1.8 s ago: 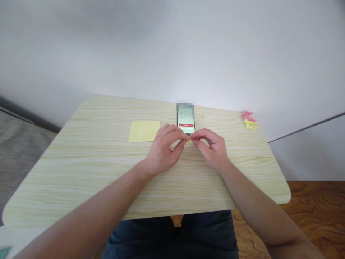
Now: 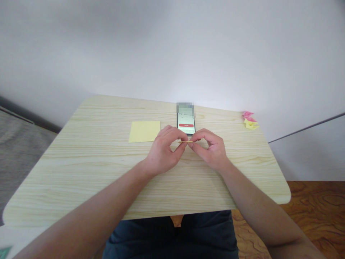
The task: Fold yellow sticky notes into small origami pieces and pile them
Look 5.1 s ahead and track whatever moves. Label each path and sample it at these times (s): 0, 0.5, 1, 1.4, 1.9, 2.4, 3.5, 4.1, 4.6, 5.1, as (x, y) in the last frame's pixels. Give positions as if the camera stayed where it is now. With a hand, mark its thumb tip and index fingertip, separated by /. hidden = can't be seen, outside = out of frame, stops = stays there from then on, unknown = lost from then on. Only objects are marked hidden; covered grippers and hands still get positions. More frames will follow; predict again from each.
folded yellow sticky note: (187, 142) (189, 141) (187, 137) (187, 137) (190, 138) (193, 140) (190, 175) stops
left hand: (186, 143)/(189, 143) (186, 139)/(185, 141) (185, 135)/(181, 139) (185, 135)/(181, 139) (187, 136)/(185, 139) (186, 139)/(186, 140) (186, 182)/(191, 176) (187, 176)/(188, 177) (185, 175)/(185, 175) (183, 172)/(184, 174)
right hand: (191, 144)/(192, 144) (194, 138)/(193, 136) (190, 141)/(190, 144) (192, 139)/(191, 145) (187, 144)/(188, 148) (187, 148)/(188, 139) (196, 182)/(191, 179) (197, 179)/(194, 177) (196, 173)/(196, 174) (197, 174)/(198, 174)

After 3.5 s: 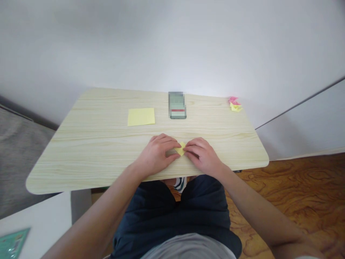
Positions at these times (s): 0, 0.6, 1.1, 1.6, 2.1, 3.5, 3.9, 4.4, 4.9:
left hand: (178, 154)/(182, 149) (179, 149)/(180, 151) (177, 149)/(177, 149) (175, 147)/(176, 149) (176, 147)/(175, 148) (178, 145)/(175, 148) (178, 146)/(174, 148) (176, 145)/(174, 148) (176, 145)/(179, 143)
right hand: (187, 153)/(183, 151) (187, 151)/(185, 151) (187, 147)/(187, 148) (188, 148)/(189, 148) (187, 147)/(188, 148) (186, 145)/(188, 148) (185, 146)/(189, 149) (190, 147)/(190, 148) (189, 147)/(185, 146)

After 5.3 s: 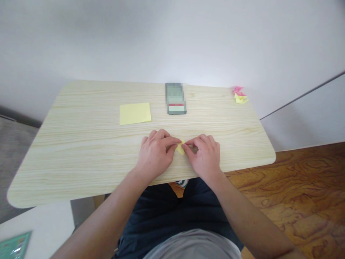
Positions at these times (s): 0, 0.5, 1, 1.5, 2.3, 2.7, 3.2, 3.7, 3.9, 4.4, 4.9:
folded yellow sticky note: (181, 147) (180, 147) (184, 172) (185, 167) (174, 114) (177, 115) (174, 116) (173, 117) (174, 116) (177, 115) (177, 115)
left hand: (175, 144)/(181, 143) (174, 145)/(178, 142) (177, 179)/(183, 173) (179, 170)/(182, 168) (174, 114)/(170, 112) (174, 112)/(173, 111) (174, 115)/(174, 112) (175, 115)/(171, 113) (175, 115)/(173, 113) (171, 111)/(173, 111) (171, 113)/(172, 113)
right hand: (186, 145)/(188, 147) (185, 146)/(183, 143) (191, 181)/(184, 167) (192, 169)/(186, 166) (178, 113)/(180, 112) (182, 114)/(183, 112) (179, 116)/(180, 115) (177, 116)/(179, 115) (179, 115)/(180, 113) stops

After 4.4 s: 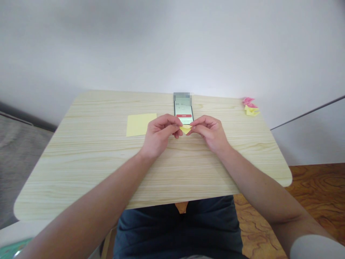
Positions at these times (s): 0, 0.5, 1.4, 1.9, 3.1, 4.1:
folded yellow sticky note: (185, 129) (186, 130) (187, 127) (187, 127) (186, 130) (186, 121)
left hand: (180, 126)/(181, 126) (180, 128)/(181, 128) (184, 126)/(181, 129) (184, 124)/(182, 129) (184, 128)/(181, 132) (187, 129)/(186, 129)

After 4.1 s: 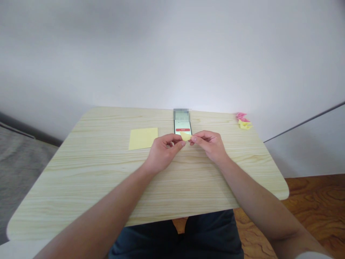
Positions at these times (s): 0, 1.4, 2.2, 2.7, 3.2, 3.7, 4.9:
folded yellow sticky note: (185, 136) (187, 139) (186, 144) (189, 149) (188, 145) (186, 146) (185, 148)
right hand: (192, 139)/(191, 140) (189, 144)/(188, 142) (188, 144)/(190, 137) (189, 145)/(190, 142) (190, 142)/(189, 142) (187, 147)/(187, 145) (189, 147)/(187, 146)

